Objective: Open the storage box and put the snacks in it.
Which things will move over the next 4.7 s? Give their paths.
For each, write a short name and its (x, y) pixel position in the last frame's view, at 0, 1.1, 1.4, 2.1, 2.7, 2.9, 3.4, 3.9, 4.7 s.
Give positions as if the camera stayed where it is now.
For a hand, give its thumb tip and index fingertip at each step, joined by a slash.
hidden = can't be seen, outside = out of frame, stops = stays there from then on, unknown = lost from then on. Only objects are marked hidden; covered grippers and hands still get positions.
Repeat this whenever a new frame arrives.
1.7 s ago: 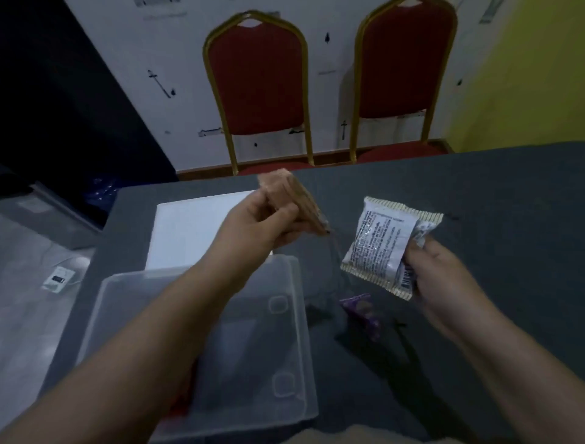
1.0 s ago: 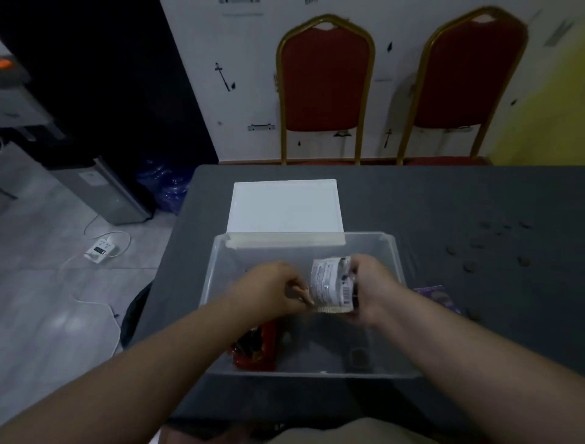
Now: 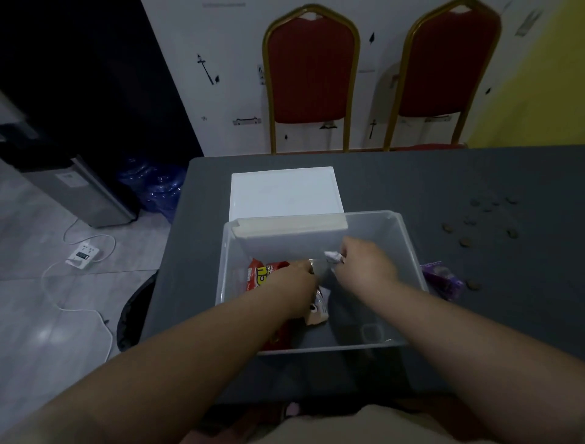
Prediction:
tan snack packet: (317, 302) (309, 285) stops
white Choco Pie packet: (335, 258) (344, 272) stops
purple snack packet: (442, 280) (442, 280) (433, 276) (344, 310) (317, 319) (319, 321) (327, 329) stops
left hand: (307, 300)/(314, 283) (371, 258)/(378, 239) (425, 263)/(425, 233) (306, 254)/(317, 233) (294, 263)/(300, 252) (295, 265)/(302, 255) (270, 188)/(278, 169) (241, 201)/(238, 204) (238, 218)/(234, 198)
right hand: (341, 257)/(346, 253) (440, 252)/(441, 238) (433, 288)/(431, 265) (349, 306)/(320, 279) (337, 330)/(327, 307) (340, 341)/(334, 316) (314, 203)/(317, 200) (344, 205)/(348, 194) (348, 193)/(343, 199)

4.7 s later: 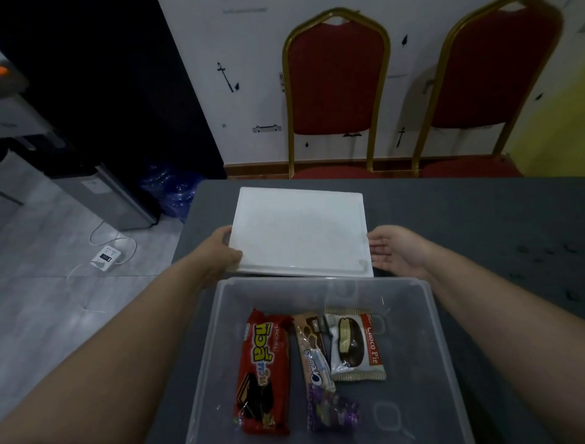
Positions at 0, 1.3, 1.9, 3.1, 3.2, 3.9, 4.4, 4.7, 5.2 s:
white box lid: (301, 231) (321, 321) (324, 355) (329, 339) (329, 339) (323, 345) (326, 342) (326, 341) (327, 336)
left hand: (241, 259)/(238, 233) (214, 335)/(236, 282) (220, 347)/(214, 300) (230, 273)/(239, 274) (228, 274)/(239, 277) (213, 364)/(225, 318) (215, 370)/(215, 321) (216, 372)/(217, 321) (228, 339)/(228, 289)
right hand: (365, 239)/(359, 244) (422, 320)/(418, 289) (439, 381)/(416, 371) (409, 279)/(404, 281) (412, 280)/(406, 281) (429, 375)/(426, 322) (433, 388)/(432, 337) (432, 387)/(434, 336) (425, 338)/(406, 304)

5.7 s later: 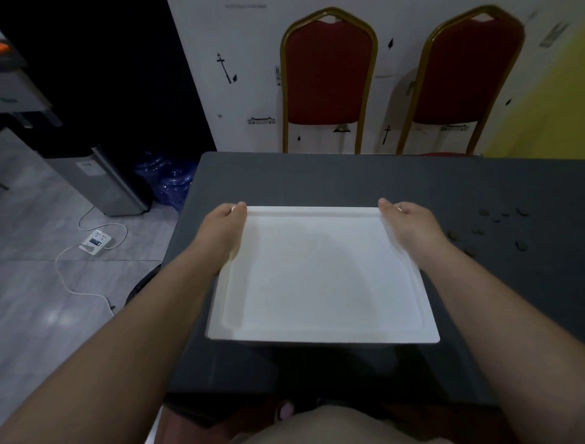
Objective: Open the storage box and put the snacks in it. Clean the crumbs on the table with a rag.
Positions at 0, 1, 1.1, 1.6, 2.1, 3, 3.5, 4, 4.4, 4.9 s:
white box lid: (318, 271) (317, 252) (311, 233) (287, 130) (290, 131) stops
clear plastic storage box: (320, 337) (319, 323) (313, 302) (290, 190) (292, 191) (281, 182) stops
left hand: (242, 201)/(249, 217) (223, 269)/(239, 250) (220, 248)/(238, 234) (214, 140)/(226, 143) (232, 138)/(237, 141) (320, 209)/(307, 197) (527, 252)/(506, 229) outside outside outside
right hand: (382, 197)/(382, 221) (403, 275)/(388, 261) (395, 250)/(379, 239) (350, 134)/(346, 134) (349, 139)/(344, 143) (404, 218)/(401, 209) outside outside outside outside

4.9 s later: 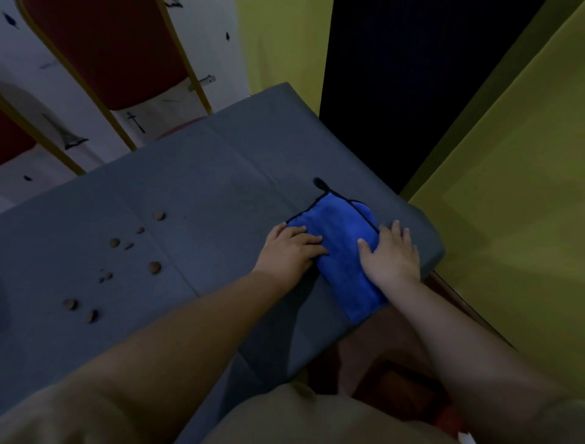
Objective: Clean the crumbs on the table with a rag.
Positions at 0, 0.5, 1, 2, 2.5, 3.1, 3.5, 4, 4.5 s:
blue rag with black trim: (343, 252) (325, 257) (291, 220) (39, 295) (92, 226) outside (36, 274) (25, 333) (64, 299)
brown crumbs: (117, 265) (117, 265) (117, 265) (82, 317) (71, 333) (82, 387) (68, 368) (76, 362) (69, 384)
left hand: (316, 253)/(329, 241) (309, 246)/(311, 229) (209, 265)/(186, 232) (24, 341)/(9, 316) outside outside outside outside outside
right hand: (360, 238)/(383, 225) (309, 268)/(340, 232) (308, 227)/(308, 191) (98, 287)/(82, 257) (148, 221)/(145, 191) (76, 327)/(33, 321) (119, 253)/(101, 225) (104, 307)/(86, 279) (137, 275)/(130, 242)

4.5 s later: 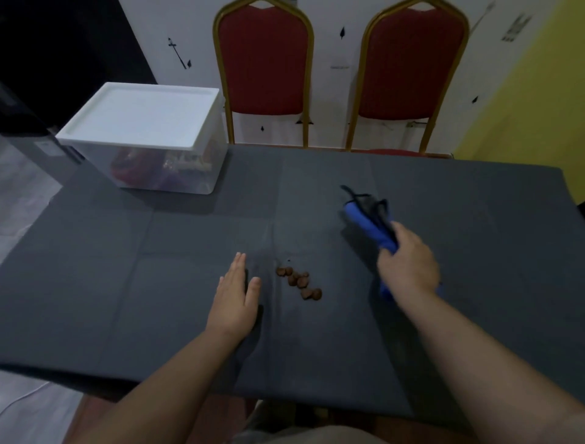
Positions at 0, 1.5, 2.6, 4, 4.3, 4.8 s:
blue rag with black trim: (382, 233) (311, 267) (235, 243) (287, 258) (239, 258) (156, 249)
brown crumbs: (300, 282) (292, 280) (212, 275) (205, 276) (205, 276) (153, 270)
left hand: (253, 276)/(242, 251) (218, 258)/(219, 232) (157, 252)/(165, 231) (166, 263)/(174, 244) (156, 267)/(166, 248) (100, 253)/(115, 236)
right hand: (388, 246)/(395, 221) (310, 278)/(327, 254) (234, 255)/(245, 230) (282, 264)/(298, 245) (236, 268)/(256, 244) (153, 259)/(174, 234)

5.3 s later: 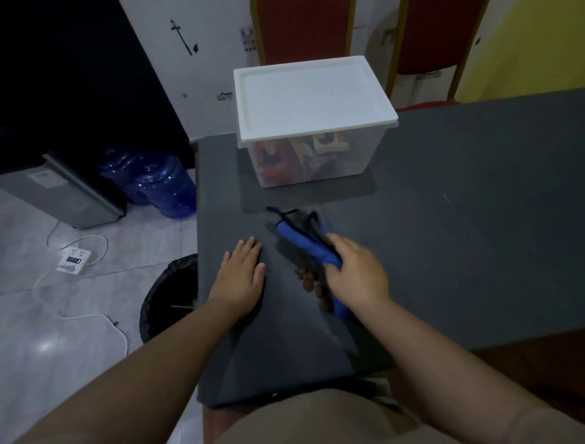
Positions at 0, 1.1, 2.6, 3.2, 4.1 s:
blue rag with black trim: (315, 249) (350, 273) (226, 244) (189, 249) (188, 252)
brown crumbs: (312, 284) (311, 283) (221, 259) hidden hidden
left hand: (260, 259)/(256, 238) (243, 263)/(242, 236) (162, 257)/(165, 237) (142, 259)/(145, 238) (150, 261)/(154, 238)
right hand: (327, 258)/(327, 230) (347, 283)/(367, 256) (224, 249)/(238, 223) (186, 244)/(197, 225) (187, 260)/(199, 237)

